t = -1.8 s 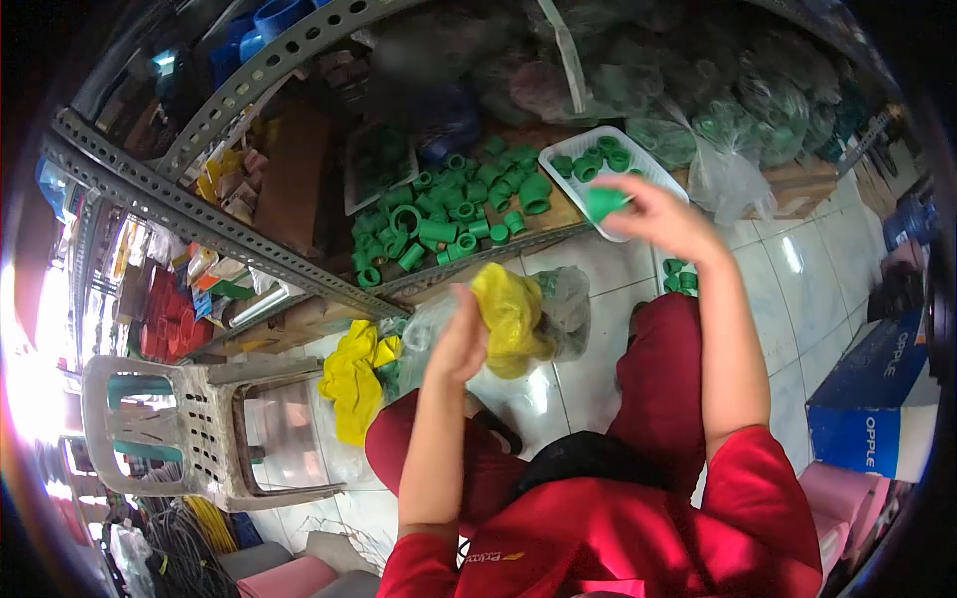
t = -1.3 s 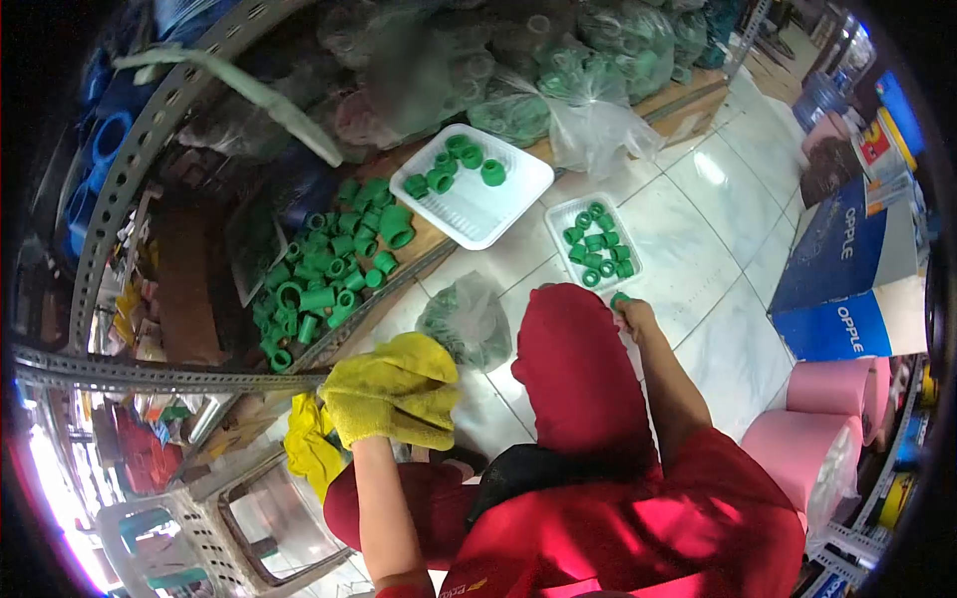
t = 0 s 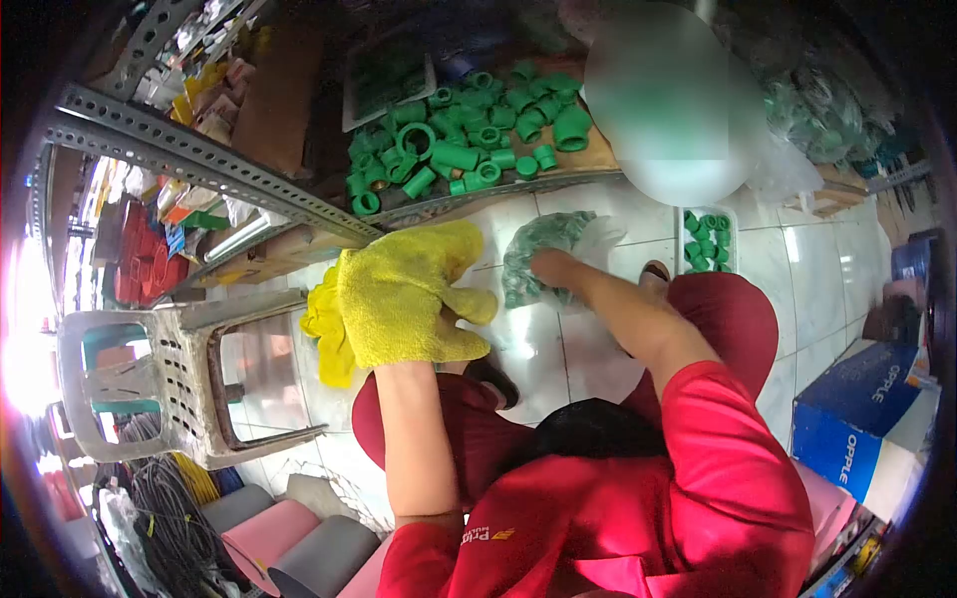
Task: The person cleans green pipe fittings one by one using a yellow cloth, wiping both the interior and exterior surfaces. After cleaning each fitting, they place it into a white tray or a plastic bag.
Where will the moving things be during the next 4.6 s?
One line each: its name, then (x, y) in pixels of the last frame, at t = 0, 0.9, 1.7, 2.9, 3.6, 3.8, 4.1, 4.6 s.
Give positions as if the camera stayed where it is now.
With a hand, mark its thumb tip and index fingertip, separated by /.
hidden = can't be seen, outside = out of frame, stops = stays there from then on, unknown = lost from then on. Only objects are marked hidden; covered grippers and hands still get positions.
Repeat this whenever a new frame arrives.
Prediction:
yellow cleaning cloth: (411, 296) (401, 275) (463, 274) (498, 294) (505, 297) (492, 277) (486, 288) (487, 298)
green pipe fitting: hidden hidden (500, 227) (517, 240) (515, 234) (535, 230) (508, 242) (504, 208)
left hand: (431, 269)/(419, 250) (440, 280)/(441, 236) (512, 249)/(500, 228) (490, 243)/(514, 242) (505, 247)/(513, 236) (512, 249)/(522, 240) (503, 254)/(517, 248) (504, 243)/(529, 227)
right hand: (546, 276)/(545, 275) (540, 292)/(547, 269) (523, 259)/(507, 210) (520, 239)/(528, 245) (521, 251)/(528, 231) (538, 206)/(526, 248) (514, 260)/(521, 239) (532, 214)/(511, 195)

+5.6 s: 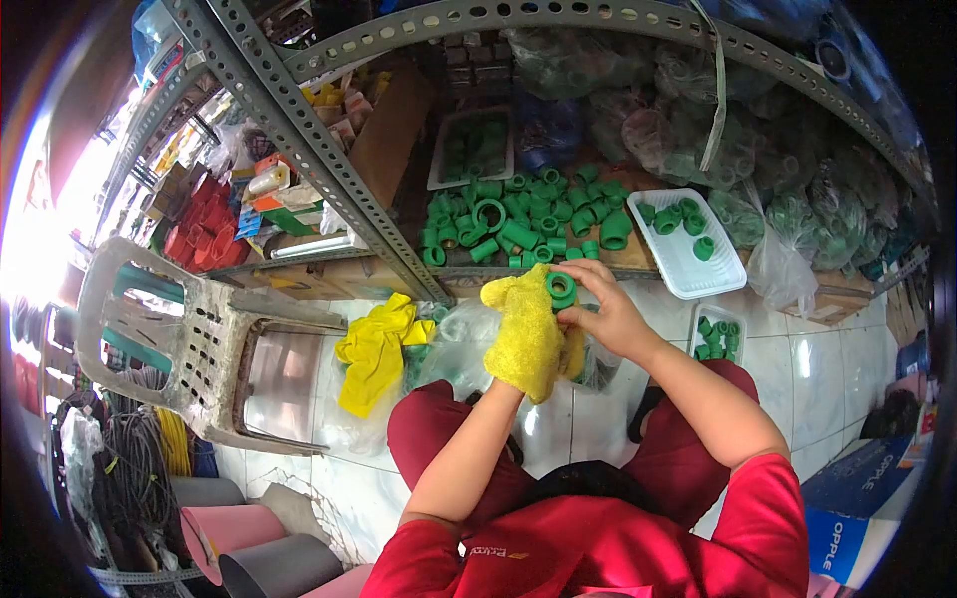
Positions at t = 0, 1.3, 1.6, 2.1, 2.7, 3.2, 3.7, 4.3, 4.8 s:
yellow cleaning cloth: (528, 332) (528, 336) (526, 334) (548, 317) (542, 303) (544, 321) (546, 325) (555, 321) (555, 320)
green pipe fitting: (559, 289) (532, 287) (503, 292) (514, 276) (533, 287) hidden hidden hidden (564, 285)
left hand: (542, 300)/(550, 285) (580, 308)/(570, 300) (555, 309)/(554, 294) (522, 276)/(537, 267) (495, 277)/(527, 268) (585, 336)/(567, 298) (552, 309)/(551, 288) (576, 321)/(568, 287) (549, 304)/(558, 284)
right hand: (562, 318)/(561, 270) (586, 311)/(580, 304) (565, 311)/(556, 304) (599, 265)/(581, 259) (583, 288)/(575, 263) (578, 291)/(572, 273) (563, 336)/(556, 305) (572, 327)/(567, 301) (586, 296)/(584, 271)

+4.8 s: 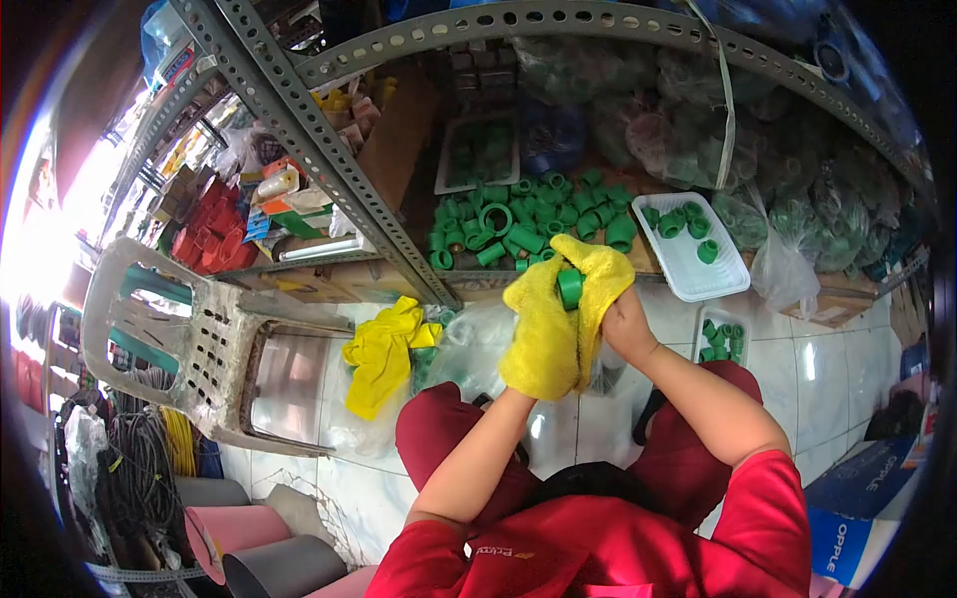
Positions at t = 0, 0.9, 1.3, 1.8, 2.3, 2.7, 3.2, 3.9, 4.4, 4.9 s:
yellow cleaning cloth: (561, 321) (568, 319) (544, 328) (552, 321) (547, 326) (547, 327) (543, 316) (537, 324) (516, 313) (520, 310)
green pipe fitting: (570, 287) (546, 281) (546, 300) (582, 313) (554, 287) (553, 287) (552, 282) (537, 299) (548, 294) (560, 284)
left hand: (555, 306)/(564, 287) (559, 295)/(567, 280) (546, 274)/(564, 268) (573, 311)/(568, 291) (568, 295)/(567, 275) (551, 293)/(555, 273) (560, 291)/(560, 280) (555, 297)/(547, 285) (553, 312)/(526, 277) (564, 314)/(546, 283)
right hand: (591, 298)/(590, 273) (598, 279)/(585, 261) (570, 315)/(559, 285) (582, 289)/(572, 268) (573, 298)/(565, 275) (582, 292)/(570, 275) (587, 292)/(577, 274) (579, 321)/(561, 301) (582, 320)/(566, 310) (575, 325)/(552, 290)

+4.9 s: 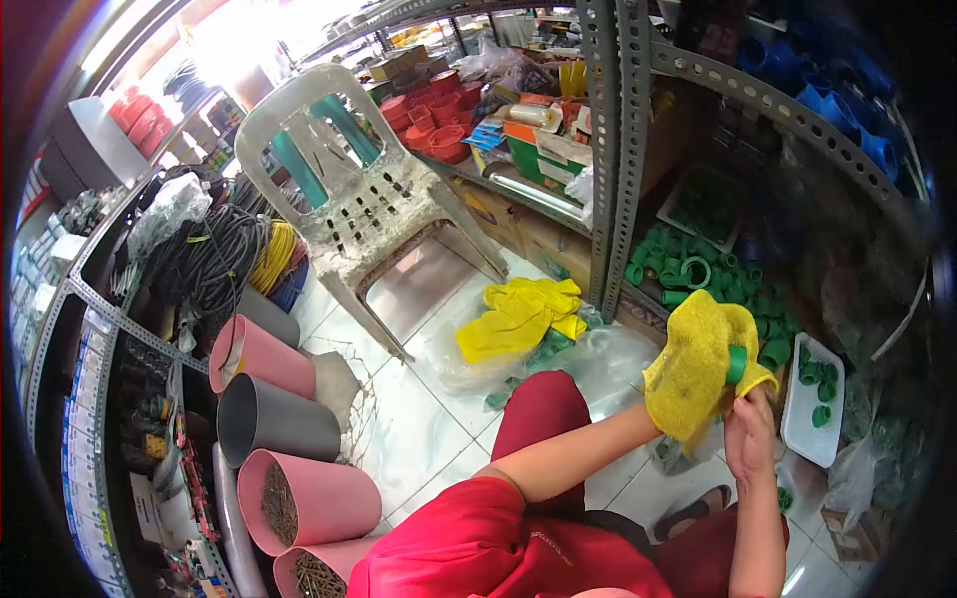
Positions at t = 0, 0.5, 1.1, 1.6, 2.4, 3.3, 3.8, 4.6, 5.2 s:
yellow cleaning cloth: (700, 363) (702, 388) (693, 394) (707, 379) (685, 395) (688, 400) (697, 383) (700, 381) (709, 399)
green pipe fitting: (736, 363) (714, 363) (720, 391) (728, 360) (712, 376) (724, 371) (722, 361) (727, 358) (701, 380)
left hand: (722, 389)/(727, 355) (724, 378)/(728, 364) (721, 408)/(723, 376) (720, 382)/(726, 364) (709, 370)/(718, 364) (719, 408)/(734, 379) (720, 401)/(732, 369) (725, 400)/(737, 366) (701, 353)/(718, 357)
right hand: (738, 403)/(735, 364) (753, 387)/(752, 368) (726, 399)/(733, 382) (742, 398)/(735, 373) (723, 410)/(724, 386) (724, 394)/(720, 373) (725, 389)/(724, 366) (729, 392)/(724, 371) (756, 395)/(764, 367)

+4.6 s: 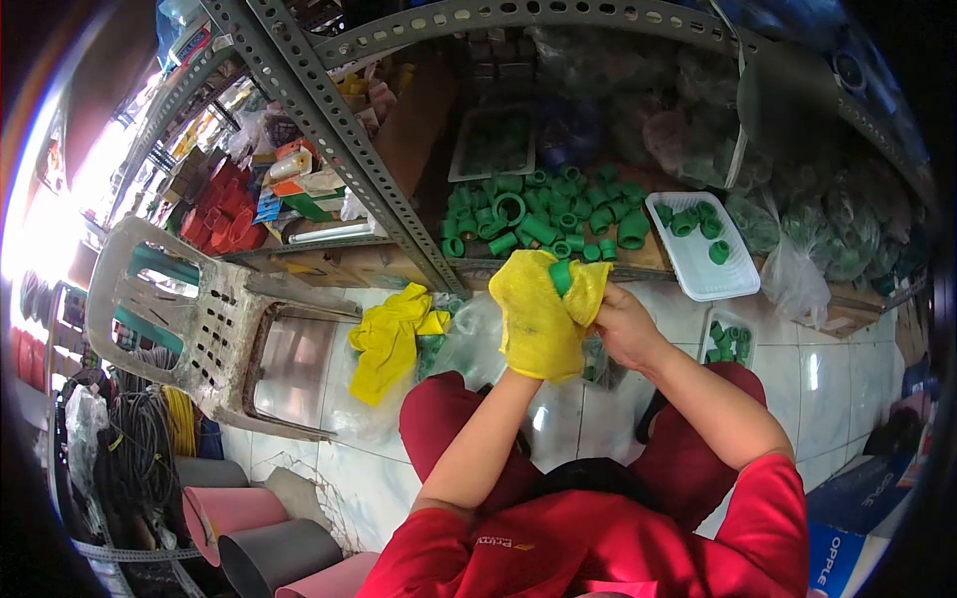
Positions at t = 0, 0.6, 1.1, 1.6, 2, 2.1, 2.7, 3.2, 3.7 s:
yellow cleaning cloth: (547, 314) (566, 325) (542, 324) (532, 321) (520, 315) (534, 316) (537, 324) (535, 328) (550, 324)
green pipe fitting: (561, 277) (549, 311) (564, 301) (520, 288) (511, 274) (505, 280) (553, 297) (555, 301) (571, 299)
left hand: (588, 313)/(577, 277) (533, 288)/(553, 280) (567, 309)/(566, 276) (496, 269)/(525, 251) (511, 274)/(520, 257) (500, 272)/(510, 254) (559, 293)/(553, 270) (556, 303)/(559, 289) (574, 311)/(565, 284)
right hand: (582, 306)/(565, 290) (610, 294)/(602, 263) (602, 308)/(598, 266) (614, 278)/(603, 304) (580, 325)/(572, 328) (610, 293)/(589, 285) (577, 348)/(558, 308) (587, 339)/(568, 314) (585, 315)/(570, 305)

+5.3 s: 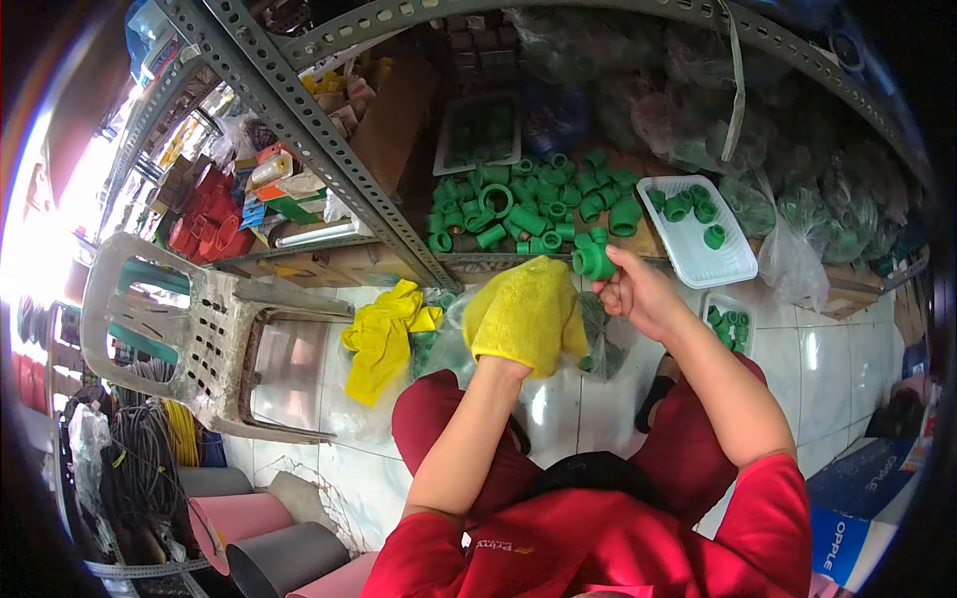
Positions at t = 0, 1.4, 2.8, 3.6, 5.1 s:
yellow cleaning cloth: (525, 312) (543, 299) (527, 301) (532, 302) (497, 300)
green pipe fitting: (592, 262) (600, 287) (568, 287) (587, 280) (692, 232)
left hand: (558, 308)/(556, 279) (574, 315)/(571, 295) (540, 295)/(533, 279) (528, 297)/(517, 278) (472, 280)/(488, 263)
right hand: (615, 248)/(597, 268) (600, 275)/(597, 289) (574, 311)/(580, 267) (604, 264)/(574, 271) (699, 220)/(692, 228)

